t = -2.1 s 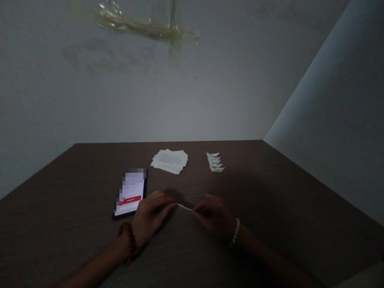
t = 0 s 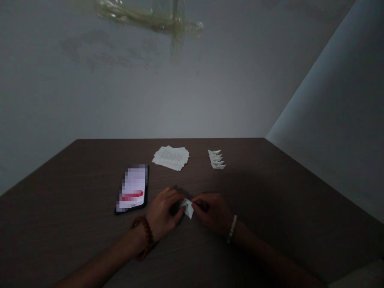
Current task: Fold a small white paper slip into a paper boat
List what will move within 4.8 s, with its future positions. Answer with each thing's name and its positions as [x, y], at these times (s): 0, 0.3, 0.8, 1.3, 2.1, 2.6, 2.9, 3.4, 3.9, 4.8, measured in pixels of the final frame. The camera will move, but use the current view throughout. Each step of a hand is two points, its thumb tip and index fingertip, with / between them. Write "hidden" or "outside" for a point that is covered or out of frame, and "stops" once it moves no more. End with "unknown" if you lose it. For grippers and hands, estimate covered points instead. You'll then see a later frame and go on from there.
left hand: [184, 206]/[186, 203] [184, 209]/[188, 202] [182, 212]/[190, 205] [181, 217]/[190, 209] [181, 210]/[185, 210] [180, 211]/[187, 205] [180, 212]/[181, 214] [178, 217]/[177, 222] [180, 211]/[186, 203] [178, 214]/[188, 214]
right hand: [193, 206]/[191, 205] [194, 206]/[192, 205] [196, 208]/[191, 207] [198, 212]/[191, 208] [191, 214]/[192, 207] [191, 214]/[186, 204] [191, 214]/[186, 203] [191, 214]/[187, 202] [190, 214]/[188, 207] [194, 213]/[195, 213]

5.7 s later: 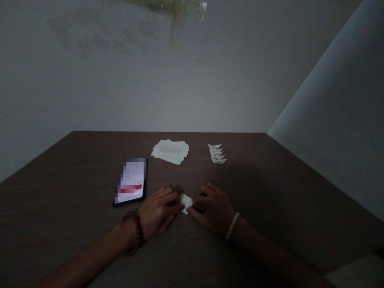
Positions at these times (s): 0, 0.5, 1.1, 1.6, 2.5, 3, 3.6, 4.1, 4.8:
left hand: [175, 211]/[186, 210] [175, 214]/[187, 210] [173, 222]/[184, 217] [174, 211]/[179, 210] [180, 209]/[181, 200] [180, 212]/[183, 202] [181, 211]/[182, 213] [177, 208]/[181, 210] [178, 205]/[177, 207]
right hand: [189, 210]/[193, 205] [188, 213]/[193, 206] [189, 213]/[193, 205] [189, 210]/[195, 207] [191, 213]/[194, 213] [192, 211]/[189, 207] [190, 211]/[189, 208] [192, 208]/[189, 208] [192, 204]/[193, 204]

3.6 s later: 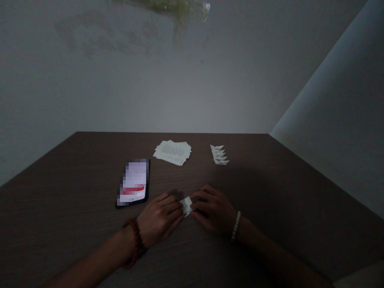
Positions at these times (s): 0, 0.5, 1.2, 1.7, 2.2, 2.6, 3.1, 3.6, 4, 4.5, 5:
left hand: [183, 215]/[185, 216] [180, 211]/[184, 213] [180, 208]/[179, 209] [182, 206]/[178, 211] [182, 204]/[177, 210] [182, 205]/[176, 210] [183, 207]/[175, 211] [182, 209]/[177, 211] [182, 204]/[178, 209] [181, 205]/[176, 209] [178, 207]/[187, 206]
right hand: [192, 214]/[191, 211] [194, 211]/[192, 211] [195, 207]/[196, 207] [193, 205]/[196, 207] [191, 205]/[195, 206] [190, 206]/[195, 207] [191, 204]/[194, 207] [191, 209]/[194, 208] [192, 206]/[194, 207] stops

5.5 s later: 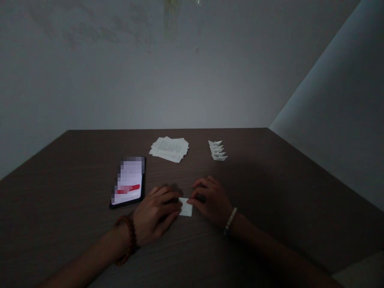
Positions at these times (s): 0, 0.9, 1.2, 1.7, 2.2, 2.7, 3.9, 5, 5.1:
left hand: [177, 211]/[185, 209] [174, 220]/[184, 222] [172, 222]/[182, 222] [171, 221]/[183, 221] [172, 224]/[183, 222] [171, 219]/[182, 215] [180, 212]/[178, 216] [178, 199]/[181, 203] [177, 199]/[181, 204]
right hand: [189, 201]/[193, 199] [193, 211]/[186, 212] [192, 212]/[184, 212] [191, 211]/[183, 212] [193, 210]/[184, 207] [193, 211]/[184, 209] [195, 208]/[190, 207] [194, 211]/[189, 209] [194, 212]/[189, 209]

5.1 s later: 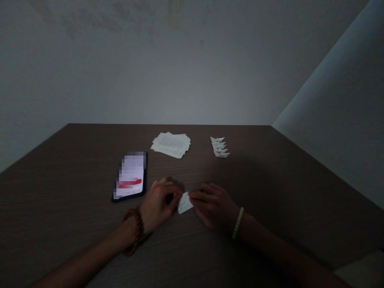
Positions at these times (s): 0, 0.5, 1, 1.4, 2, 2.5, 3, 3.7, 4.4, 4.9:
left hand: [180, 195]/[183, 199] [180, 196]/[184, 199] [181, 206]/[185, 199] [182, 211]/[185, 199] [181, 211]/[183, 199] [182, 211]/[185, 198] [183, 202]/[183, 200] [177, 203]/[183, 199] [176, 202]/[183, 199] [180, 204]/[183, 198]
right hand: [196, 208]/[191, 204] [196, 207]/[191, 204] [196, 208]/[190, 204] [195, 209]/[185, 202] [196, 208]/[185, 201] [195, 206]/[187, 192] [191, 199]/[189, 197] [185, 197]/[189, 196] [182, 208]/[187, 197] [185, 204]/[186, 197]

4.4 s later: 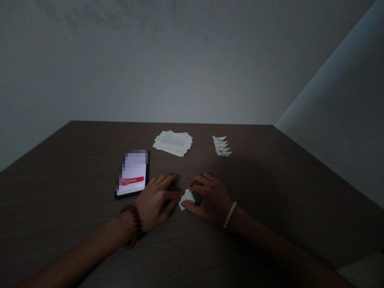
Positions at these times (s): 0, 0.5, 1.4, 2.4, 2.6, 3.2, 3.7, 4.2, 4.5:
small folded white paper slip: [187, 199] [185, 199] [185, 200] [186, 199] [186, 199] [184, 194] stops
left hand: [178, 199]/[185, 196] [181, 201]/[185, 195] [183, 203]/[185, 194] [183, 202]/[184, 196] [183, 202]/[185, 194] [179, 194]/[181, 195] [178, 197]/[182, 199] stops
right hand: [184, 205]/[189, 194] [187, 200]/[188, 194] [188, 193]/[190, 191] [191, 184]/[191, 185] [192, 183]/[190, 184] [189, 194]/[192, 192] [191, 194]/[190, 196] [189, 195]/[193, 195] [188, 194]/[190, 191]

